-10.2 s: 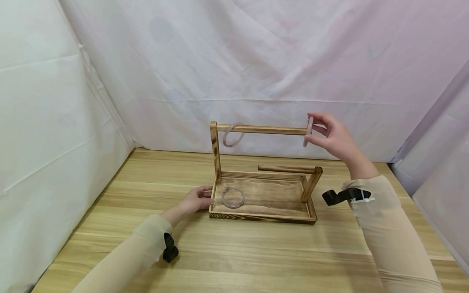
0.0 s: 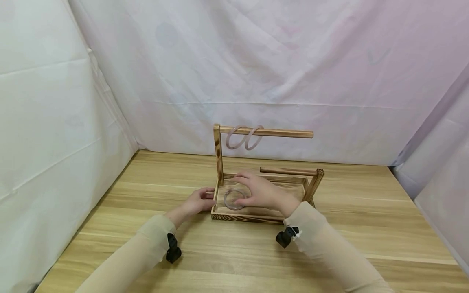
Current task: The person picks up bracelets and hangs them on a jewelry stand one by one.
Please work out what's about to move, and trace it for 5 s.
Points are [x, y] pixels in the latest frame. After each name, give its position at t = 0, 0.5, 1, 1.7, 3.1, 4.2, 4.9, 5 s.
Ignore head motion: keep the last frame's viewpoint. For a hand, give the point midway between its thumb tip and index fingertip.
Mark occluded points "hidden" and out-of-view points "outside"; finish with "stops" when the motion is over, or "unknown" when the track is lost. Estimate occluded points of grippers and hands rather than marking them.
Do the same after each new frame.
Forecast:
right hand: [233, 192] [231, 195] [230, 197] [229, 200] [229, 199] stops

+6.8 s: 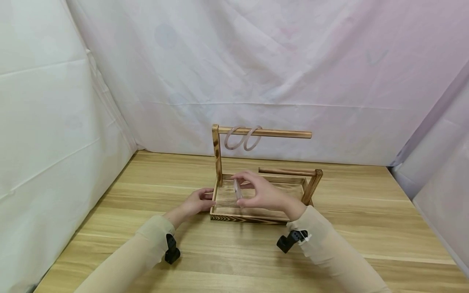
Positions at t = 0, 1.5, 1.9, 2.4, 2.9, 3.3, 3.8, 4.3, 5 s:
pale pink translucent bangle: [238, 193] [253, 180] [257, 177] [261, 173] [265, 170] [269, 169] [274, 167] [284, 165] [298, 162]
right hand: [234, 192] [250, 176] [254, 173] [257, 170] [261, 166] [266, 165] [272, 162] [284, 159] [298, 156]

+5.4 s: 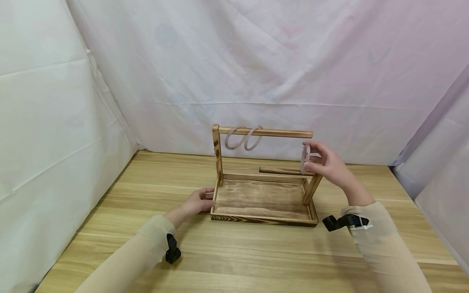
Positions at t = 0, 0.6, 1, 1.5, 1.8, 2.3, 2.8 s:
pale pink translucent bangle: [306, 160] [313, 154] [314, 148] [314, 142] [312, 140] [307, 138] [304, 135]
right hand: [305, 153] [312, 148] [314, 142] [315, 135] [312, 133] [306, 131] [303, 129]

